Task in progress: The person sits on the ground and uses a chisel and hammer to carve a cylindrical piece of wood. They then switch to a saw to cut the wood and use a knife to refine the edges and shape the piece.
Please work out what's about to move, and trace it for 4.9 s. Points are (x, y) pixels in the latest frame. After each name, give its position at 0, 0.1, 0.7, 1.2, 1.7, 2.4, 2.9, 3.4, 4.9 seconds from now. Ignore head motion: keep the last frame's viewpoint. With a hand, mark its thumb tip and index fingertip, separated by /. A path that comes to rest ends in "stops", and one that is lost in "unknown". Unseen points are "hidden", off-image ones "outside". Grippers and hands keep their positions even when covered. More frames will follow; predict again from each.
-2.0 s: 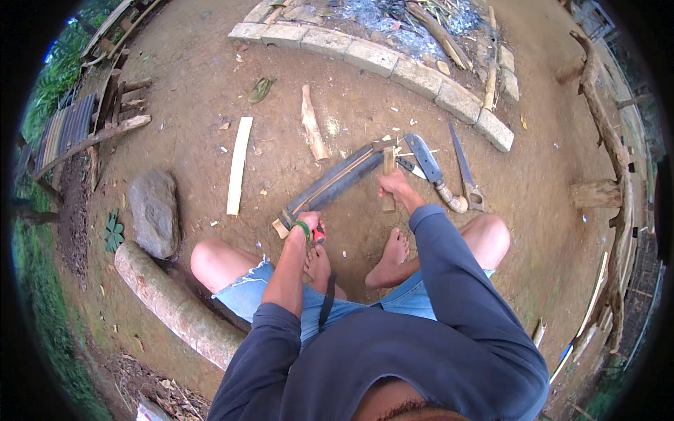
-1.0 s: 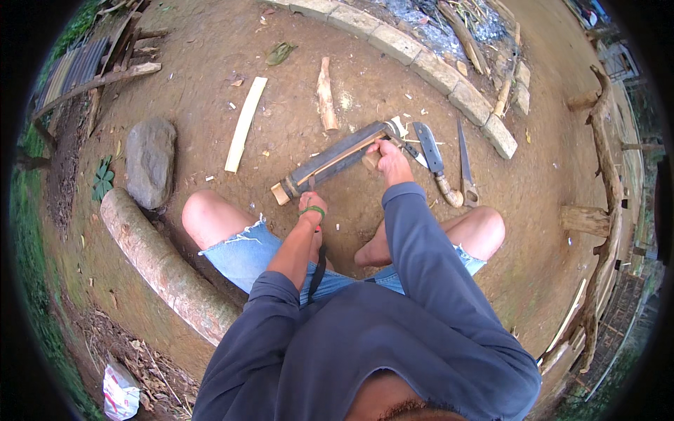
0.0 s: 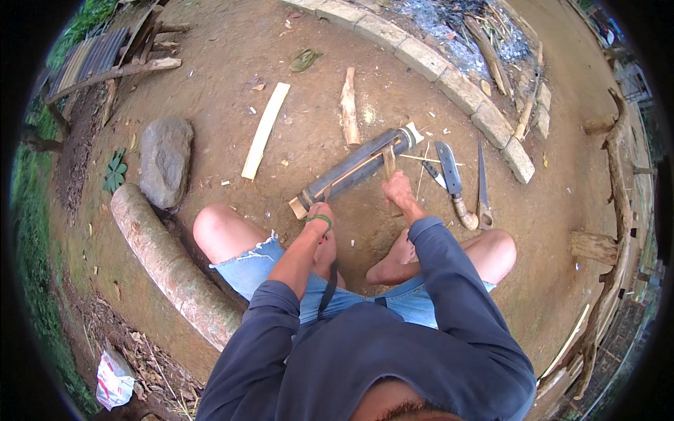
dark bamboo tube: (356, 167) (356, 167) (356, 167) (356, 167) (356, 167) (353, 169) (352, 177) (364, 160) (343, 114)
red-handled chisel: (324, 205) (321, 203) (319, 204) (321, 209) (319, 208) (323, 235) (344, 214) stops
wooden-handled hammer: (392, 174) (386, 169) (386, 157) (375, 167) (373, 161) (387, 182) (381, 181) (396, 161) (425, 168)
left hand: (328, 220)/(324, 216) (327, 219)/(322, 214) (321, 208)/(318, 207) (328, 215)/(322, 218) (320, 215)/(317, 216) (329, 229)/(296, 205) (179, 205)/(182, 207) (280, 249)/(276, 246) (332, 66)/(304, 40)
right hand: (382, 181)/(395, 179) (382, 176)/(392, 173) (390, 163)/(392, 160) (364, 171)/(368, 177) (368, 174)/(370, 182) (362, 188)/(367, 190) (367, 190)/(371, 189) (383, 174)/(386, 172) (412, 176)/(420, 176)

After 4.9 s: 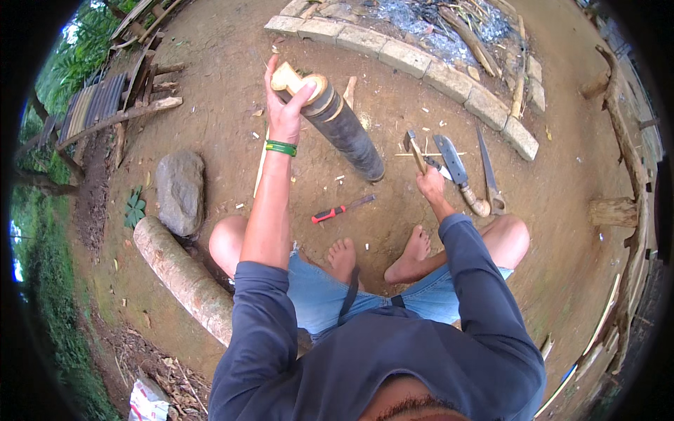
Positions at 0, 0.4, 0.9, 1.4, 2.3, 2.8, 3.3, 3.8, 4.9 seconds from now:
dark bamboo tube: (339, 124) (330, 127) (335, 133) (332, 132) (370, 133) (367, 132) (357, 127) (376, 140) (373, 139)
red-handled chisel: (340, 209) (340, 209) (361, 207) (392, 200) (421, 219) (425, 212) (427, 198) (416, 186) (402, 168)
left hand: (310, 81)/(284, 63) (312, 84)/(270, 75) (324, 96)/(277, 82) (303, 91)/(268, 80) (374, 89)/(337, 62) (371, 92)/(335, 63) (347, 85)/(318, 60) (394, 95)/(360, 64) (396, 105)/(355, 82)
right hand: (417, 173)/(425, 172) (341, 223)/(340, 216) (336, 220)/(349, 218) (370, 211)/(382, 200) (412, 200)/(414, 182) (413, 197)/(408, 185) (402, 188)/(397, 188) (397, 179)/(395, 196) (393, 180)/(399, 182)

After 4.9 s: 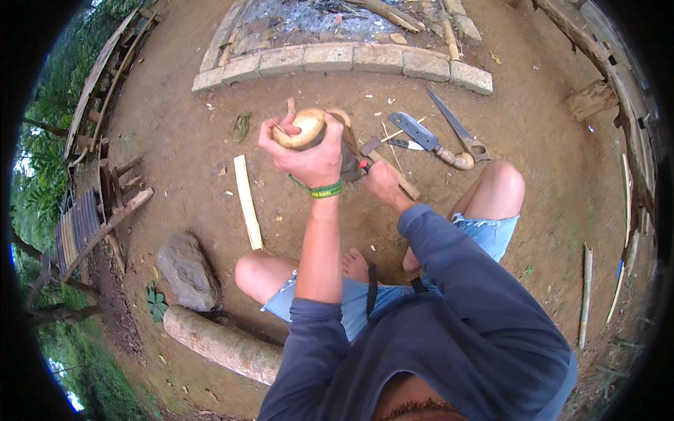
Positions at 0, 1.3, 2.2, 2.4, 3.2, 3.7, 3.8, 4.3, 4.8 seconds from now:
dark bamboo tube: (332, 147) (321, 138) (285, 156) (274, 166) (285, 153) (282, 147) (289, 145) (293, 147) (312, 139)
red-handled chisel: (364, 165) (362, 166) (348, 169) (343, 166) (401, 178) (427, 149) stops
curved split bamboo panel: (343, 123) (342, 122) (315, 134) (302, 141) hidden hidden hidden (300, 130) (335, 147)
left hand: (324, 115)/(275, 115) (319, 112)/(268, 109) (259, 145)/(221, 148) (241, 159)/(209, 166) (236, 140)/(203, 147) (261, 136)/(222, 126) (259, 134)/(223, 121) (257, 128)/(232, 113) (297, 114)/(269, 91)
right hand: (368, 175)/(375, 174) (365, 184)/(370, 186) (347, 186)/(365, 185) (347, 181)/(363, 178) (398, 186)/(408, 190) (302, 160)/(293, 124) (302, 161)/(290, 120) (306, 133)/(309, 128) (362, 100)/(353, 131)

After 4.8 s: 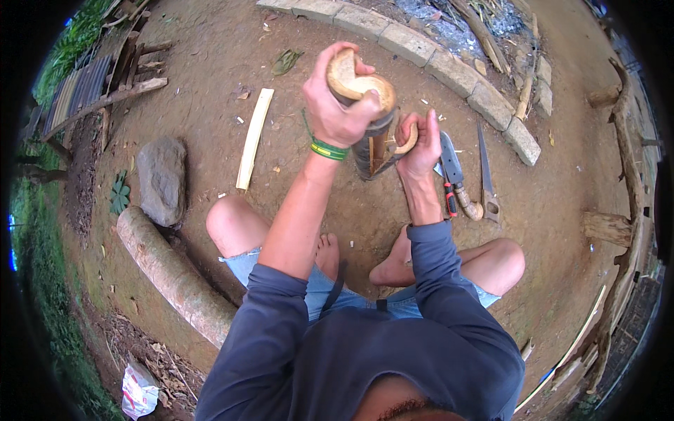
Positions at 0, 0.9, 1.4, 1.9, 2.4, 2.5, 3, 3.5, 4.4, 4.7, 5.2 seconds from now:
dark bamboo tube: (370, 124) (302, 137) (291, 145) (297, 132) (292, 143) (292, 143) (285, 183) (296, 196) (289, 177) (290, 185) (277, 158)
hand saw: (487, 177) (487, 177) (487, 177) (487, 177) (487, 177) (487, 177) (487, 177) (487, 177) (521, 129) (452, 138) (411, 128)
broad-bladed machete: (455, 176) (455, 176) (462, 173) (452, 172) (475, 174) stops
left hand: (371, 90)/(354, 48) (217, 118)/(201, 97) (190, 134)/(187, 130) (203, 104)/(190, 115) (192, 103)/(196, 94) (193, 102)/(197, 100) (196, 187)/(201, 188) (206, 207)/(214, 207) (277, 164)/(276, 131) (326, 189)/(317, 163) (310, 156)/(285, 137)
right hand: (433, 112)/(406, 136) (440, 200)/(452, 194) (447, 202)/(460, 198) (449, 193)/(455, 191) (462, 178)/(470, 188) (458, 184)/(471, 185) (392, 184)/(401, 178) (488, 204)/(498, 205) (550, 164)/(542, 174) (460, 176)/(462, 176) (355, 150)/(370, 144)

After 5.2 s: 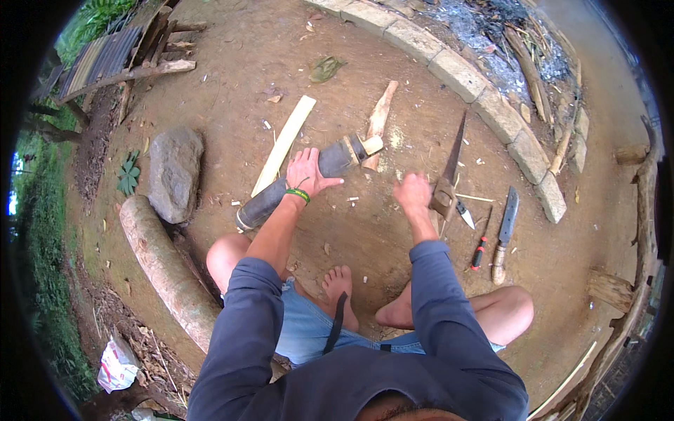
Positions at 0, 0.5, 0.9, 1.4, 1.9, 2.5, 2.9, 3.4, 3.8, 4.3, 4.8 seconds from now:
dark bamboo tube: (305, 179) (323, 172) (338, 175) (338, 175) (335, 177) (337, 176) (337, 176) (341, 180) stops
hand saw: (451, 174) (451, 174) (457, 175) (449, 166) (456, 162) (411, 189) (406, 182) (397, 163) (395, 162) (403, 169) (444, 180)
left hand: (341, 182)/(317, 155) (365, 174)/(343, 148) (380, 177)/(367, 149) (373, 178)/(363, 147) (372, 179)/(363, 151) (373, 178)/(364, 153) (373, 182)/(365, 156) (380, 188)/(371, 161) (381, 187)/(369, 160) (384, 193)/(373, 164) (355, 198)/(349, 162)
right hand: (389, 182)/(405, 177) (400, 189)/(414, 177) (442, 217)/(453, 206) (426, 204)/(441, 191) (463, 196)/(456, 208) (434, 233)/(430, 251) (420, 217)/(418, 223) (412, 203)/(409, 213) (408, 198)/(407, 206) (419, 206)/(417, 220) (453, 218)/(448, 235)

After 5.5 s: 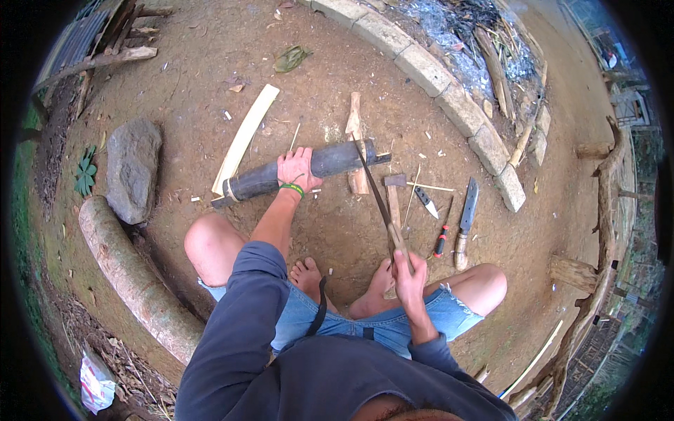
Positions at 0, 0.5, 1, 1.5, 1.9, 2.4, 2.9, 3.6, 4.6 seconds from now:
dark bamboo tube: (299, 171) (301, 173) (309, 181) (311, 177) (311, 181) (309, 182) (325, 181) (326, 188) (319, 177)
hand saw: (381, 205) (370, 180) (372, 166) (374, 165) (424, 151) (424, 160) (409, 156) stops
left hand: (319, 181)/(310, 153) (321, 185)/(311, 156) (330, 188)/(321, 159) (332, 188)/(322, 159) (331, 191)/(320, 162) (199, 129)/(198, 127) (254, 194)/(245, 196) (249, 184)/(247, 186) (247, 174)/(242, 176)
right hand: (396, 252)/(393, 263) (381, 211)/(386, 217) (384, 197)/(385, 202) (382, 193)/(381, 197) (438, 191)/(424, 209) (397, 170)/(416, 162) (268, 207)/(264, 184) (251, 197)/(266, 194) (502, 164)/(489, 176)

